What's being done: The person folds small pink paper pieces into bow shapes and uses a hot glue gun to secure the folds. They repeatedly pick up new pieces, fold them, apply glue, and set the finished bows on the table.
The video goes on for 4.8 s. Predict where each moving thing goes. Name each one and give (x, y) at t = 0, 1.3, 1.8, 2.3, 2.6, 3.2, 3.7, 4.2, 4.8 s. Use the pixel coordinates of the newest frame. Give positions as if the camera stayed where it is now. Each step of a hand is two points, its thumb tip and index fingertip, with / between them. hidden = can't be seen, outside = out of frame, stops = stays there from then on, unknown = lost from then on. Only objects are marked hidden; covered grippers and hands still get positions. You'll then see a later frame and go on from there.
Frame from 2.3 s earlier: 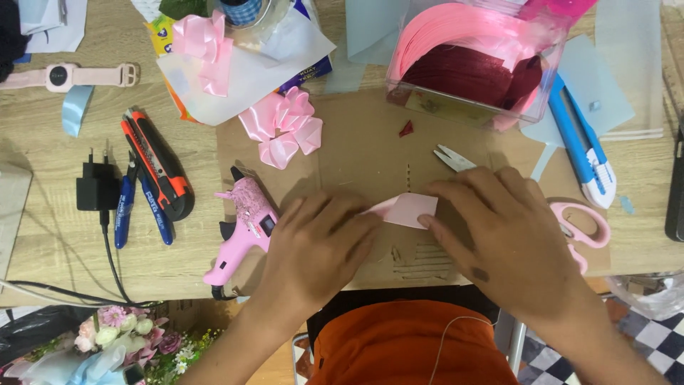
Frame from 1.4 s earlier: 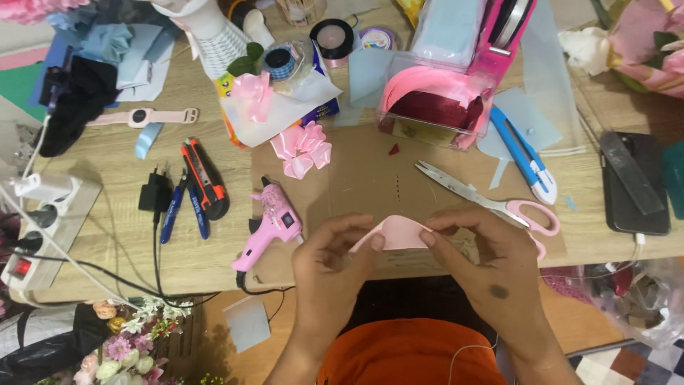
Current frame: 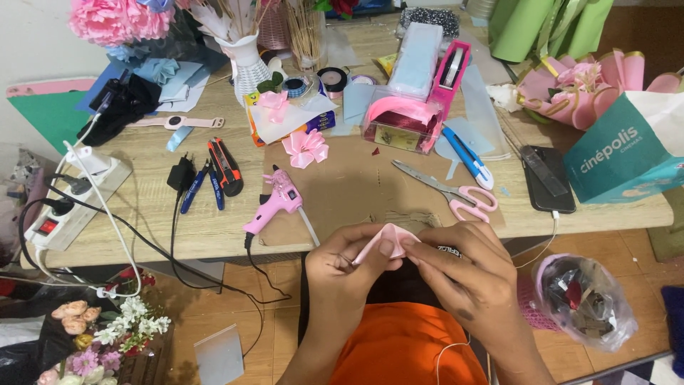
pink ribbon piece: (389, 241) (393, 240) (390, 239) (389, 239) (393, 239) (408, 242) (407, 240) (412, 235) (417, 236)
pink hot glue gun: (280, 199) (280, 199) (280, 199) (280, 199) (280, 199) (280, 199) (280, 199) (280, 192) (363, 281)
left hand: (393, 244)/(387, 227) (394, 252)/(380, 224) (391, 248)/(376, 221) (396, 250)/(374, 218) (372, 244)/(372, 219) (334, 230)/(352, 236) (306, 241)/(301, 240) (281, 208)/(266, 199) (379, 284)/(362, 288)
right hand: (418, 253)/(407, 243) (406, 244)/(400, 236) (421, 238)/(405, 233) (411, 248)/(404, 234) (416, 243)/(410, 232) (411, 238)/(407, 235) (413, 235)/(410, 233) (415, 238)/(414, 223) (419, 239)/(421, 224)

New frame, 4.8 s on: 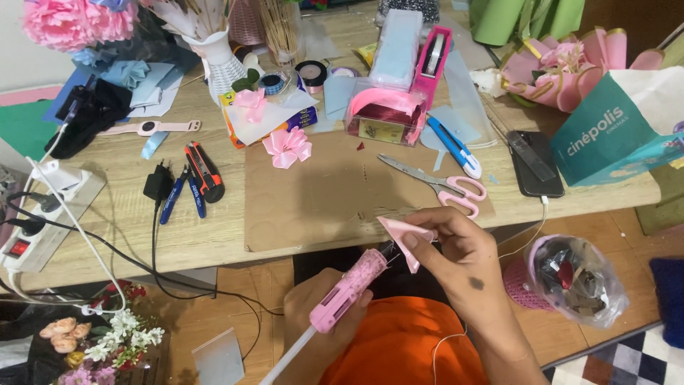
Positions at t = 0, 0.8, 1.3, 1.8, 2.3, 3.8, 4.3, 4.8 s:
pink ribbon piece: (404, 235) (400, 235) (402, 231) (399, 233) (396, 234) (393, 233) (374, 244) (366, 247)
pink hot glue gun: (351, 287) (354, 282) (371, 301) (367, 296) (365, 297) (287, 195) stops
left hand: (368, 288)/(351, 293) (367, 282)/(346, 293) (361, 299)/(361, 296) (364, 293)/(356, 292) (367, 292)/(352, 301) (402, 282)/(396, 240) (375, 247)/(387, 234) (365, 248)/(376, 252)
right hand: (406, 239)/(408, 223) (404, 234)/(403, 221) (404, 234)/(408, 219) (403, 235)/(407, 222) (401, 235)/(404, 224) (398, 236)/(414, 234) (402, 258)/(404, 249) (398, 247)/(397, 241)

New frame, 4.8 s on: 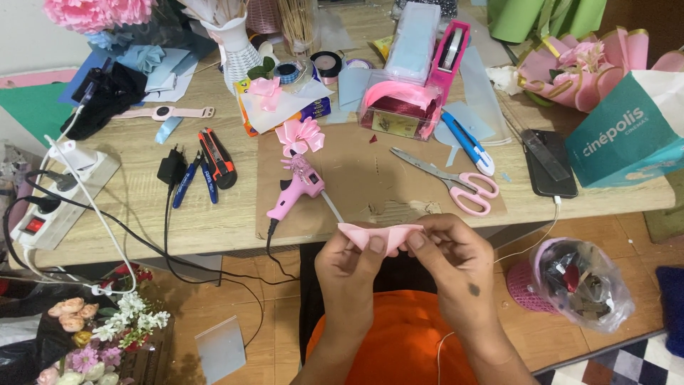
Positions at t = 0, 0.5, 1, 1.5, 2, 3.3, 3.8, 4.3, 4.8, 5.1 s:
pink ribbon piece: (381, 235) (379, 236) (374, 238) (367, 236) (366, 236) (378, 235) (389, 224) (394, 221) (400, 220) (391, 225)
left hand: (381, 236)/(391, 241) (393, 235)/(406, 233) (392, 240)/(395, 245) (387, 237)/(389, 259) (385, 235)/(387, 259) (397, 238)/(405, 236) (400, 240)/(404, 232) (394, 228)/(401, 235) (405, 240)/(408, 233) (388, 229)/(396, 233)
right hand: (412, 237)/(412, 232) (405, 240)/(405, 236) (405, 243)/(413, 235) (401, 243)/(398, 230) (398, 240)/(395, 230) (406, 233)/(400, 224) (416, 228)/(418, 231) (422, 235)/(414, 227) (418, 234)/(415, 236) (407, 244)/(401, 238)

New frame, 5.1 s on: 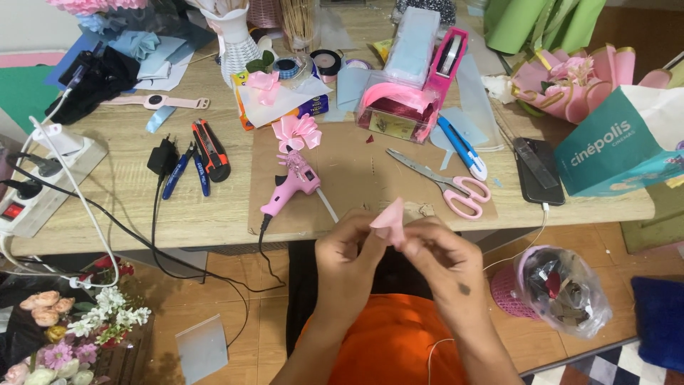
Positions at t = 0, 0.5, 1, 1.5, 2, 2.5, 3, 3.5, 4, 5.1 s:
pink ribbon piece: (390, 222) (402, 246) (402, 256) (402, 258) (400, 258) (400, 259) (401, 259) (404, 259) (402, 260) (414, 235)
left hand: (388, 226)/(395, 231) (388, 248)/(386, 261) (403, 247)/(406, 263) (404, 244)/(401, 268) (404, 243)/(406, 264) (403, 242)/(409, 260) (406, 245)/(410, 260) (406, 244)/(412, 258) (406, 248)/(395, 276) (401, 251)/(412, 238)
right hand: (405, 243)/(399, 237) (439, 233)/(422, 214) (414, 244)/(414, 231) (420, 252)/(417, 245) (422, 256)/(409, 248) (425, 255)/(410, 247) (425, 254)/(410, 248) (428, 252)/(418, 251) (412, 257)/(416, 264) (432, 251)/(427, 259)

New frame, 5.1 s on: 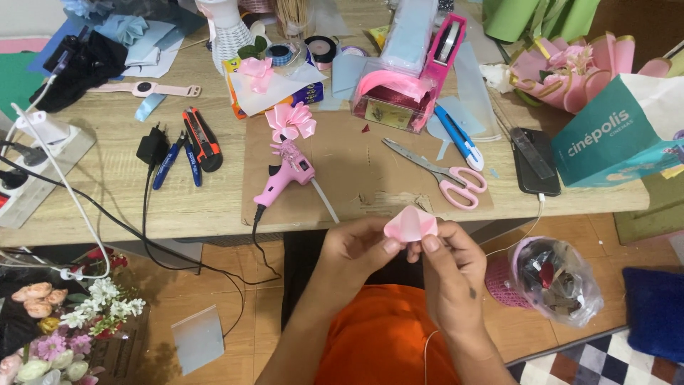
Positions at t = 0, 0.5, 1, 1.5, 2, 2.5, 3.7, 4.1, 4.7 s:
pink ribbon piece: (409, 226) (402, 230) (406, 232) (395, 239) (378, 222) (386, 230) (424, 242) (420, 246) (420, 258)
pink hot glue gun: (292, 171) (292, 171) (292, 171) (292, 171) (292, 171) (292, 171) (282, 264) (307, 307) (380, 301)
left hand: (396, 241)/(408, 229) (389, 242)/(390, 256) (387, 237)/(396, 253) (387, 236)/(395, 245) (370, 226)/(379, 242) (380, 233)/(384, 248) (296, 266)/(297, 254) (257, 311)/(286, 277) (398, 313)/(374, 305)
right hand: (427, 241)/(423, 249) (416, 246)/(409, 250) (420, 245)/(414, 249) (409, 255)/(399, 252) (467, 248)/(461, 252) (406, 248)/(402, 244) (441, 255)/(439, 257) (438, 254)/(430, 255) (438, 269)/(430, 263)

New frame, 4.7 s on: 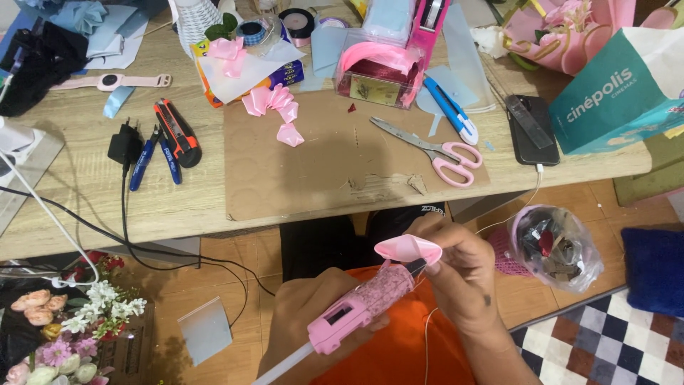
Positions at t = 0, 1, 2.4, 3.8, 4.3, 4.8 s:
pink ribbon piece: (408, 249) (405, 248) (400, 268) (390, 253) (386, 251) (392, 236)
pink hot glue gun: (363, 305) (361, 304) (269, 176) stops
left hand: (386, 311)/(362, 303) (384, 306)/(352, 305) (409, 294)/(389, 242) (405, 258)/(415, 251) (406, 260)/(410, 248) (361, 247)/(354, 216)
right hand: (427, 260)/(419, 254) (424, 259)/(415, 254) (411, 273)/(413, 278) (419, 269)/(409, 250) (416, 258)/(418, 246) (415, 242)/(432, 224)

